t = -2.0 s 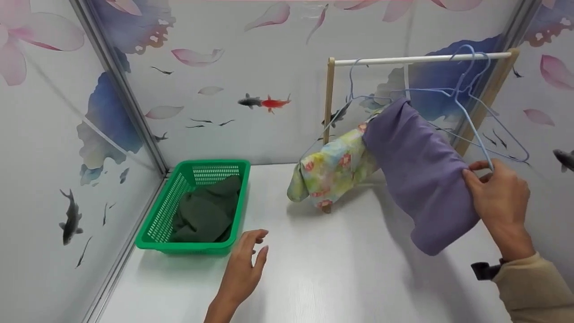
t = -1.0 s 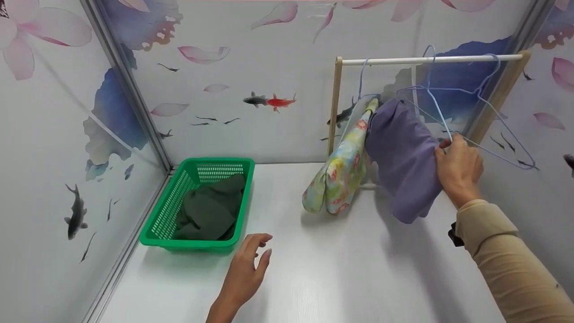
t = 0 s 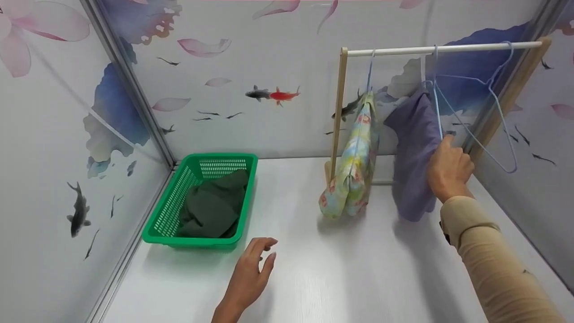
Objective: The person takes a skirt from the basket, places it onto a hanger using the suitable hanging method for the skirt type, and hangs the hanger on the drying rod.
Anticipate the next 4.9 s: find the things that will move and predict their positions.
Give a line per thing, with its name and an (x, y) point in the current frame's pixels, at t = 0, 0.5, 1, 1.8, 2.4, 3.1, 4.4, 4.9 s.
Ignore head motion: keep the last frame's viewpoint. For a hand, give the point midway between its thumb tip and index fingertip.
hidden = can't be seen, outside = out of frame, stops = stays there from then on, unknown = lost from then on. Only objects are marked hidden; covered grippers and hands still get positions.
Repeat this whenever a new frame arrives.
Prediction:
purple skirt on a light blue hanger: (416, 153) (394, 152) (411, 154) (406, 155) stops
left hand: (282, 248) (285, 250) (284, 253) (283, 257) (284, 264) (286, 276) (220, 200) (213, 214)
right hand: (445, 147) (426, 153) (435, 155) (438, 156) (443, 195) (417, 252) (408, 286) (410, 290)

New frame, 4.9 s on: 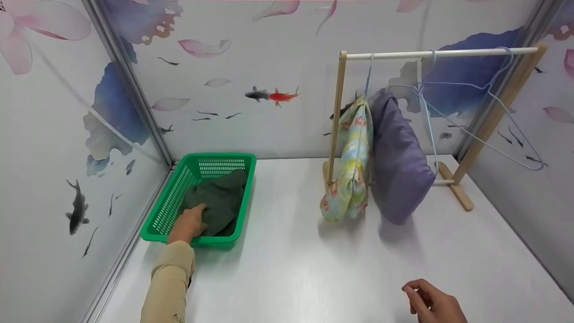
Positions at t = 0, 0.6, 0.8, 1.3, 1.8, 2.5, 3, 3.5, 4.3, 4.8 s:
dark green skirt: (217, 204) (218, 204) (217, 201) (221, 192) (239, 196) (303, 259) (321, 266) (317, 264) (334, 273) (355, 290)
left hand: (212, 213) (208, 185) (208, 173) (205, 152) (222, 147) (268, 174) (302, 200) (300, 211) (269, 224) (238, 219)
right hand: (406, 287) (404, 292) (406, 293) (405, 295) (401, 293) (384, 291) (361, 293) (377, 285) (444, 257) (480, 288)

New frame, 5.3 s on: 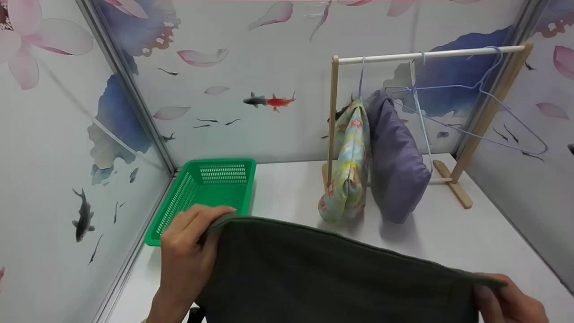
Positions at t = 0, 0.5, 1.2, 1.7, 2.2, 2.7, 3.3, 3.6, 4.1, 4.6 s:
dark green skirt: (336, 276) (313, 268) stops
left hand: (238, 213) (264, 212) (294, 257) unknown
right hand: (462, 278) (392, 249) (355, 265) (354, 260) (355, 257) (355, 256) (356, 256) (353, 263) (350, 285) (350, 285)

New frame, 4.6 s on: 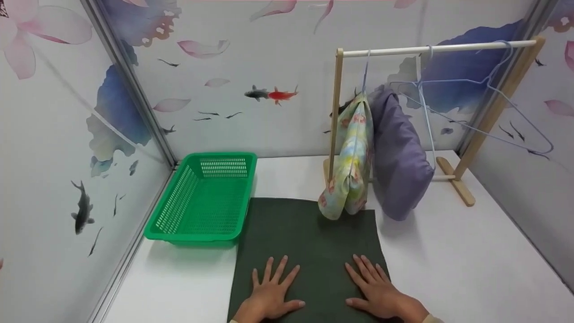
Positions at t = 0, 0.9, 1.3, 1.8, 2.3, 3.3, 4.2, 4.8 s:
right hand: (350, 281) (353, 281) (383, 271) (424, 232) (465, 184) (537, 145) (539, 145) (517, 152)

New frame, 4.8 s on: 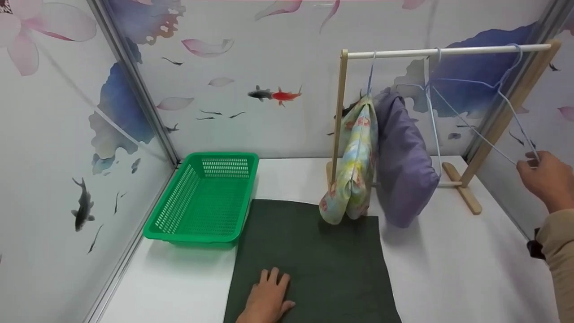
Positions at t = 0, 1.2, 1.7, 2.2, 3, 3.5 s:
blue wire hanger: (493, 110) (486, 94) (478, 100) (497, 129) (493, 176) (450, 200)
right hand: (527, 160) (493, 149) (488, 160) (491, 191) (490, 245) (465, 266)

